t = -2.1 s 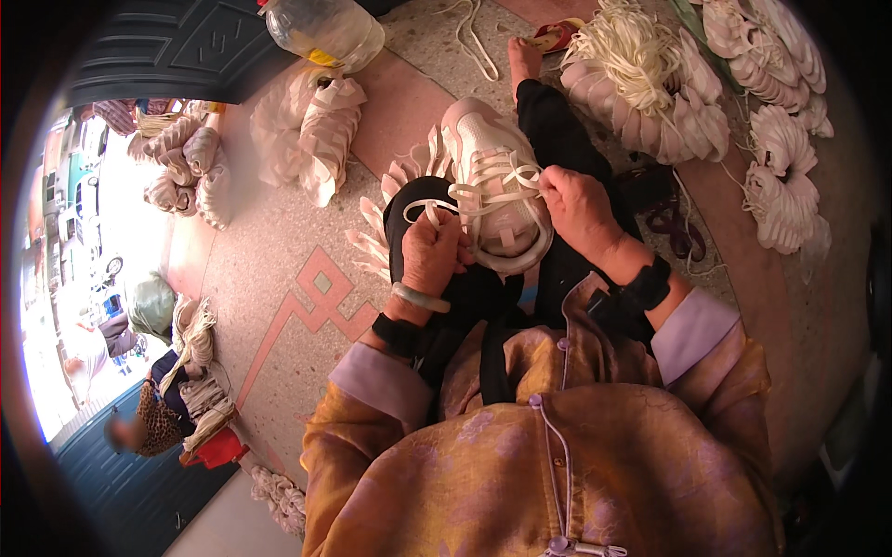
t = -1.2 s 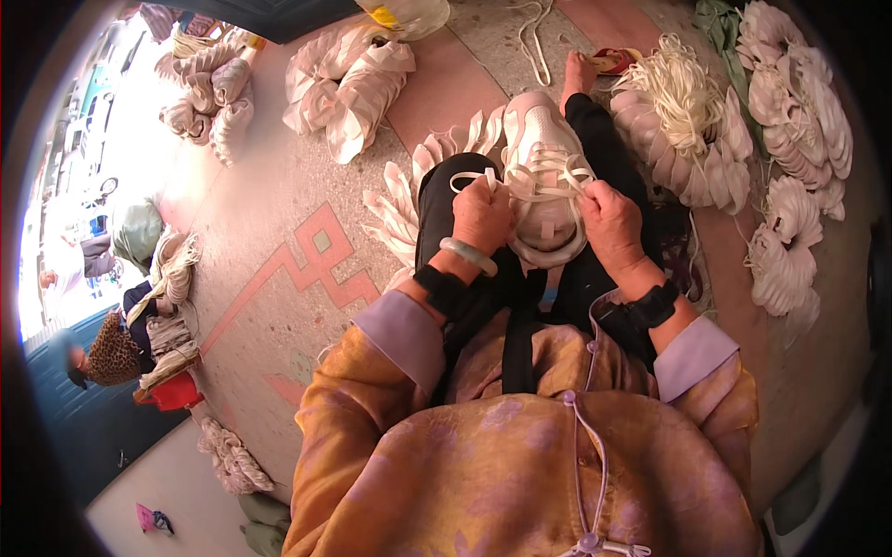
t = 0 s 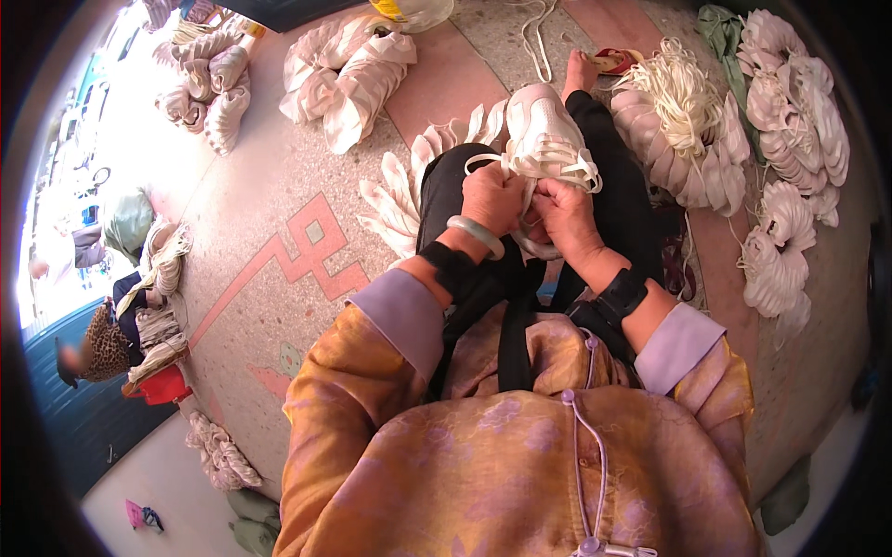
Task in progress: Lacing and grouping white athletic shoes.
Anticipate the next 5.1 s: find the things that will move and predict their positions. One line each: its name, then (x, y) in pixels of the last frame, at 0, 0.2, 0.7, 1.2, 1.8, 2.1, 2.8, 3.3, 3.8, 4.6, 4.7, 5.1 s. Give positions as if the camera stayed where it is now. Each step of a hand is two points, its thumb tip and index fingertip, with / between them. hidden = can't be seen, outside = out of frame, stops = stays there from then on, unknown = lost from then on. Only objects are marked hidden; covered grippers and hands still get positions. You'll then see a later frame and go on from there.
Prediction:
white and pink shoe upper: (544, 153) (546, 152) (552, 172) (543, 157) (546, 155) (547, 153) (547, 174) (562, 165) stops
white shoelace: (552, 163) (554, 162) (565, 178) (540, 171) (540, 168) (542, 168) (548, 177) (592, 172) (626, 165) (575, 189) stops
nested stack of shoe uppers: hidden hidden hidden hidden hidden hidden hidden (373, 313) (374, 319) (342, 326) stops
left hand: (523, 177)/(518, 189) (523, 175)/(515, 184) (512, 176)/(515, 191) (565, 209)/(565, 202) (577, 201)/(583, 205) (571, 201)/(574, 206) (499, 252)/(498, 254) (330, 310)/(338, 312) (370, 344)/(377, 349) (389, 274)/(392, 277) (407, 260)/(407, 260) (322, 276)/(323, 275)
right hand: (535, 196)/(525, 199) (539, 195)/(533, 204) (660, 264)/(659, 273) (603, 190)/(607, 194) (588, 190)/(590, 197) (596, 182)/(593, 186) (611, 185)/(610, 179) (675, 234)/(673, 230) (690, 220)/(687, 218) outside/(656, 540) unknown

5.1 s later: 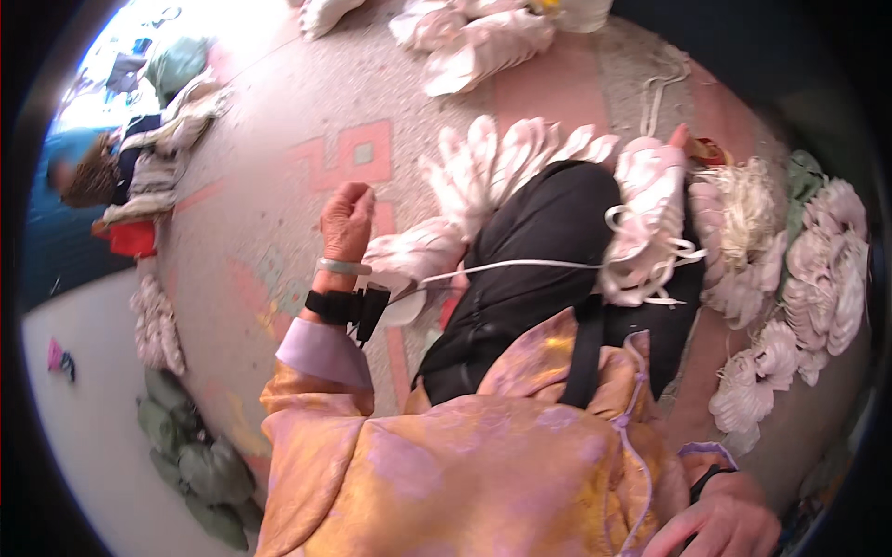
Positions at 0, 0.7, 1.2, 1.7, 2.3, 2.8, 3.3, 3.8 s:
nested stack of shoe uppers: (415, 253) (404, 255) (397, 203) (443, 171) (443, 178) (414, 158) (382, 207) (462, 200)
white and pink shoe upper: hidden (382, 277) (407, 169) (483, 140) (490, 152) (468, 139) (433, 173) (507, 165)
left hand: (377, 198)/(377, 198) (342, 298)/(374, 282) (345, 228)/(367, 237) (399, 179)/(405, 193) (399, 217)/(411, 225) (365, 211)/(396, 205) (320, 262)/(349, 247) (424, 230)/(420, 248)

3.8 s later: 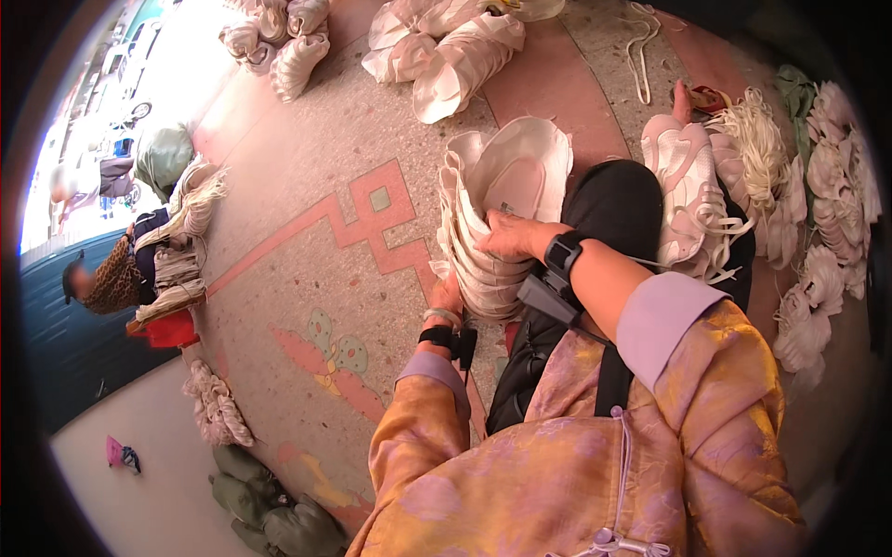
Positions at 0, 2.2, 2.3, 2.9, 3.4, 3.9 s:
nested stack of shoe uppers: (491, 230) (504, 217) stops
white and pink shoe upper: (521, 178) (567, 212) (568, 212) (555, 225) (531, 241) (624, 196)
left hand: (460, 264)/(460, 281) (504, 209)/(515, 183) (504, 209)/(516, 185) (494, 174)/(495, 162) (441, 114)/(453, 118) (431, 123)/(451, 136)
right hand: (479, 251)/(493, 223) (597, 280)/(574, 261) (597, 286)/(574, 267) (579, 329)/(570, 302) (566, 297)/(567, 281) (661, 280)/(634, 233)

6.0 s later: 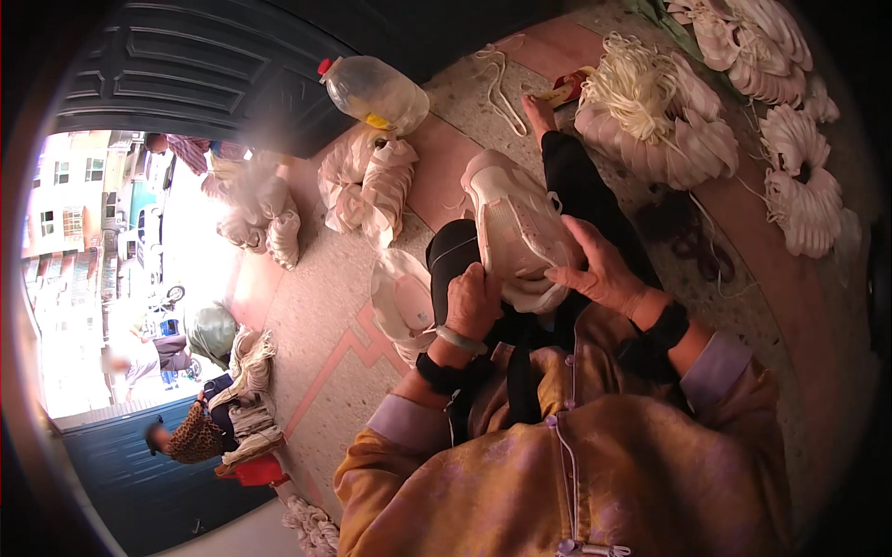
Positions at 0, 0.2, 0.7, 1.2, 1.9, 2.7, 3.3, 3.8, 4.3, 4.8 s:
white and pink shoe upper: (519, 233) (513, 230) (508, 222) (514, 223) (510, 220) (507, 216) (508, 227) stops
left hand: (496, 272)/(488, 288) (493, 268)/(486, 280) (471, 230)/(468, 246) (496, 253)/(485, 263) (500, 260)/(493, 263) (494, 243)/(487, 244) (502, 266)/(494, 260) (478, 264)/(482, 256) (477, 266)/(479, 261) (474, 263)/(476, 264)
right hand: (556, 270)/(566, 216) (546, 255)/(552, 207) (527, 209)/(540, 197) (556, 229)/(550, 191) (551, 252)/(547, 217) (540, 216)/(534, 195) (544, 251)/(539, 228) (639, 148)/(639, 151) (626, 126)/(628, 128) (625, 115)/(623, 114)

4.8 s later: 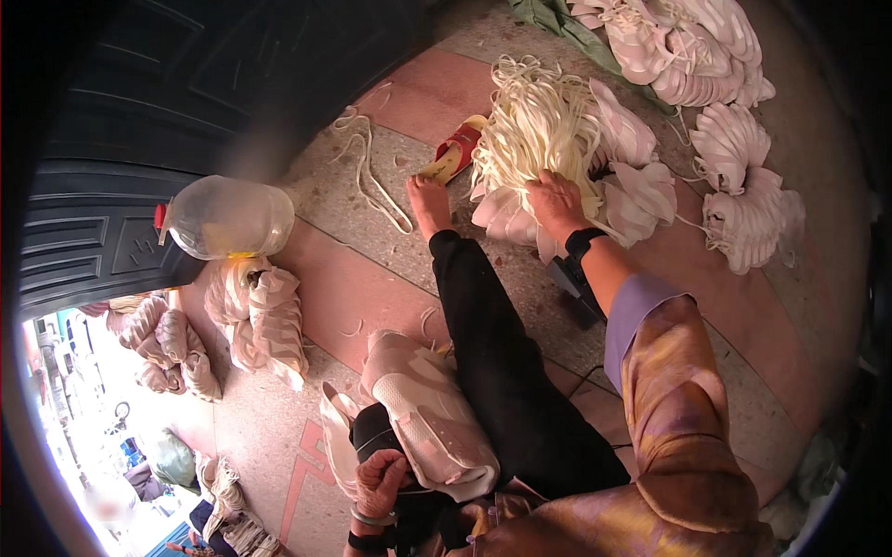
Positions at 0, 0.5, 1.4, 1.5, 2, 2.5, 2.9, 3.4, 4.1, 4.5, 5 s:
white shoelace: hidden (548, 218) (533, 444) (533, 459) (481, 493) (481, 470) (433, 465) (421, 401) (419, 401) stops
left hand: (401, 462)/(404, 460) (398, 449)/(403, 448) (418, 513)/(418, 510) (431, 514)/(431, 511) (426, 519)/(425, 518) (445, 501)/(445, 496) (435, 469)/(425, 466) (411, 410)/(399, 415) stops
right hand: (535, 192)/(533, 191) (524, 253)/(523, 250) (637, 354)/(634, 343) (564, 409)/(559, 394) (507, 496)/(513, 488) (519, 451)/(506, 445) (441, 473)/(433, 463) (438, 396)/(432, 393) (430, 400)/(433, 399) (429, 401)/(436, 403) (424, 400)/(426, 399)

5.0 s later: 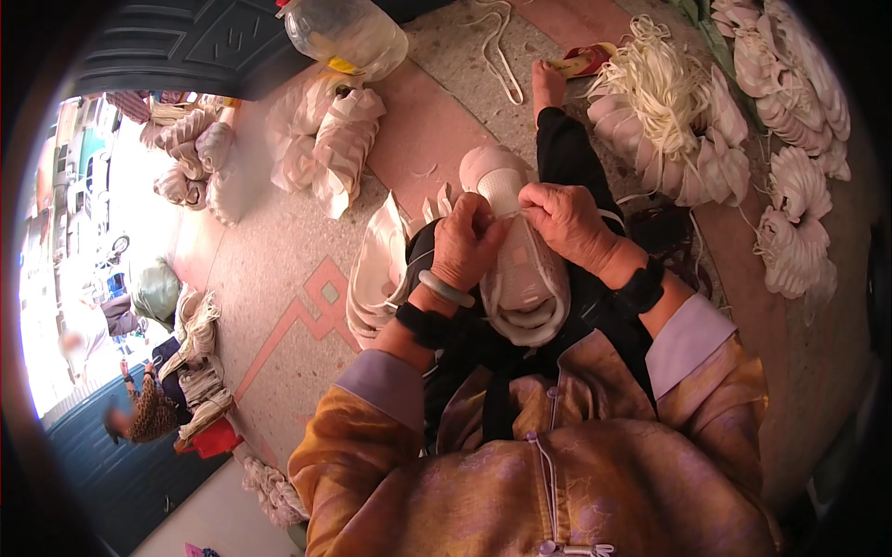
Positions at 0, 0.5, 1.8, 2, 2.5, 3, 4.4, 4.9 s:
white shoelace: (513, 213) (517, 230) (511, 224) (513, 221) (481, 228) (521, 218) (521, 178) (538, 187)
left hand: (502, 224)/(486, 215) (514, 247)/(501, 228) (503, 237)/(496, 226) (498, 235)/(498, 231) (277, 320)/(279, 328) (477, 253)/(480, 225) (75, 362)/(72, 351) (66, 358)/(69, 353)
right hand: (529, 205)/(533, 205) (531, 227)/(536, 225) (521, 220)/(522, 220) (521, 219)/(525, 214) (553, 216)/(540, 198) (579, 218)/(578, 207) unknown

